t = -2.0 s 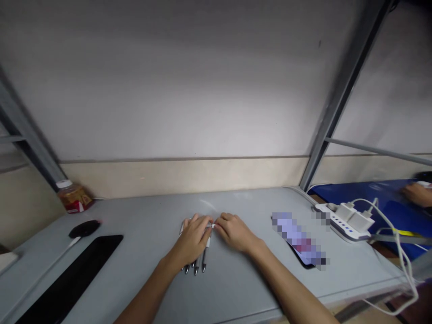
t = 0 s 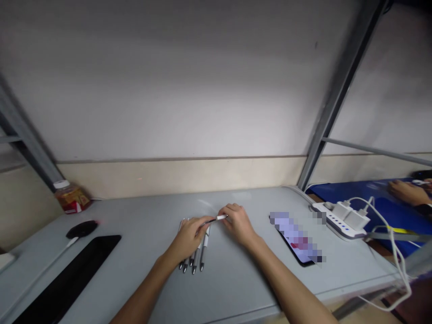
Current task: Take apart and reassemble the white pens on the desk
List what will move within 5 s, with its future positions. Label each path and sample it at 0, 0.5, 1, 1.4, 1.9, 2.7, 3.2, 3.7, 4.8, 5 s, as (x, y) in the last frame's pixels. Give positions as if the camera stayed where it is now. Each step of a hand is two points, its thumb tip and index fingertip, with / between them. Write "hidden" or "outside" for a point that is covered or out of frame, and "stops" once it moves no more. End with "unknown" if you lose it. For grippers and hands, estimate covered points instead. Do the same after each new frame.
white pen with grey grip: (217, 219) (215, 209) (215, 217) (216, 215) (212, 224) (212, 224) (212, 225) (211, 223) (219, 235) (220, 230)
left hand: (208, 225)/(215, 221) (206, 220)/(212, 213) (206, 222)/(212, 220) (204, 222)/(210, 221) (208, 224)/(208, 233) (208, 226)/(209, 232) (208, 226)/(210, 228) (209, 225)/(212, 217) (206, 234)/(211, 241) (206, 230)/(212, 233)
right hand: (223, 218)/(219, 217) (228, 202)/(223, 202) (223, 218)/(218, 216) (224, 217)/(219, 214) (216, 225)/(212, 223) (216, 227)/(212, 225) (217, 227)/(214, 225) (215, 224)/(212, 224) (219, 247)/(230, 242) (216, 235)/(222, 238)

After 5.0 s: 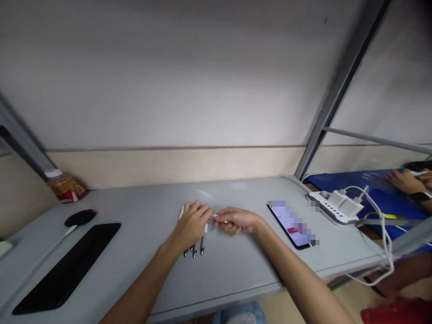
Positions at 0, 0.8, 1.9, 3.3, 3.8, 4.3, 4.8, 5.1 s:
white pen with grey grip: (219, 218) (240, 202) (239, 203) (243, 224) (243, 224) (244, 230) stops
white pen with grey grip: (204, 236) (204, 236) (209, 228) (206, 229) (205, 229) (207, 228) (210, 209) (209, 205)
left hand: (205, 218)/(211, 221) (207, 220)/(208, 222) (213, 226)/(214, 228) (209, 226)/(211, 229) (209, 227)/(211, 229) (213, 223)/(216, 223) (208, 212)/(210, 209) (204, 209)/(207, 208)
right hand: (215, 222)/(221, 226) (239, 185)/(238, 184) (235, 187)/(236, 188) (237, 210)/(235, 204) (236, 209)/(235, 203) (218, 218)/(212, 204) (220, 204)/(221, 206) (222, 200)/(223, 214)

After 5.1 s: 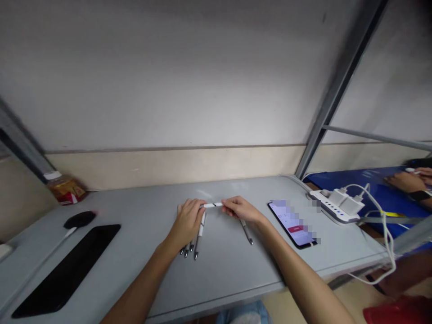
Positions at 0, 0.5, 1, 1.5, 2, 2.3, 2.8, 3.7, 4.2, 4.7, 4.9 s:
left hand: (204, 209)/(207, 208) (195, 212)/(200, 217) (203, 210)/(204, 214) (202, 210)/(204, 210) (203, 211)/(204, 215) (201, 210)/(201, 219) (203, 211)/(203, 218) (203, 212)/(207, 212) stops
right hand: (222, 200)/(224, 214) (220, 203)/(221, 210) (221, 204)/(220, 203) (224, 199)/(222, 203) (223, 203)/(224, 211) (222, 204)/(221, 209) (226, 210)/(223, 208) (228, 207)/(222, 207) (221, 208)/(220, 204) (221, 209)/(221, 202) (223, 201)/(225, 212)

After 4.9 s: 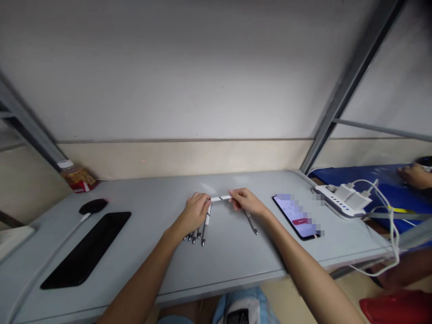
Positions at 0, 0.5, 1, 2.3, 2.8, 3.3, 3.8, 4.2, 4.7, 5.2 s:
white pen with grey grip: (215, 199) (216, 198) (215, 200) (217, 200) (218, 199) (230, 192) (247, 198) stops
left hand: (209, 202)/(212, 205) (210, 202)/(212, 205) (210, 202)/(211, 206) (209, 203)/(211, 209) (208, 201)/(209, 207) (215, 205)/(215, 200) (208, 211)/(210, 206) stops
right hand: (230, 192)/(231, 203) (229, 200)/(228, 188) (228, 201)/(228, 194) (227, 196)/(228, 201) (229, 195)/(237, 204) (240, 180)/(237, 184) (243, 179)/(242, 175) (243, 179)/(242, 175) (243, 179)/(242, 177) (242, 178)/(238, 179)

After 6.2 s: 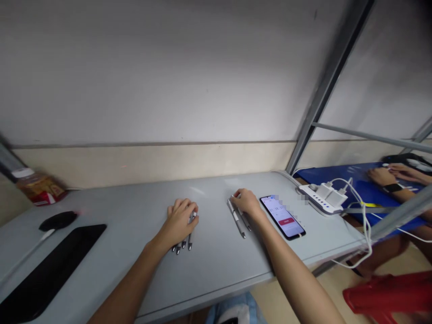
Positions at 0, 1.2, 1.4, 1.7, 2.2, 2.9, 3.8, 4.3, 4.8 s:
white pen with grey grip: (192, 231) (192, 231) (192, 231) (192, 231) (192, 231) (195, 222) (200, 204) stops
left hand: (196, 216)/(198, 215) (198, 216)/(198, 216) (197, 217)/(198, 216) (198, 217)/(198, 215) (199, 217)/(198, 217) (200, 220)/(201, 218) (197, 207)/(197, 207) (191, 205)/(193, 210) (192, 203)/(191, 215)
right hand: (233, 199)/(235, 199) (235, 200)/(233, 200) (234, 200)/(233, 200) (233, 199)/(233, 198) (231, 206)/(233, 200) (230, 205)/(233, 199) (211, 203)/(215, 210) (213, 197)/(217, 211) (214, 199)/(212, 203)

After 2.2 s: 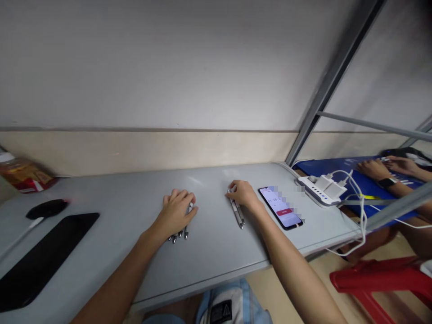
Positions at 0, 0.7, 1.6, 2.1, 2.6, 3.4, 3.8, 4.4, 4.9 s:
white pen with grey grip: (188, 221) (190, 213) (195, 195) (196, 194) (196, 193) (198, 195) (198, 195) (198, 196) (204, 191)
left hand: (195, 208)/(194, 207) (196, 210)/(197, 209) (193, 197)/(194, 197) (187, 195)/(189, 200) (188, 194)/(187, 206) (193, 199)/(194, 200) (191, 198)/(193, 200) (191, 198)/(195, 202) (187, 197)/(194, 196)
right hand: (229, 197)/(230, 191) (228, 196)/(230, 189) (208, 194)/(211, 200) (210, 187)/(213, 202) (211, 189)/(209, 194) (211, 196)/(211, 186) (214, 188)/(213, 195) (219, 195)/(213, 194) (226, 188)/(220, 186)

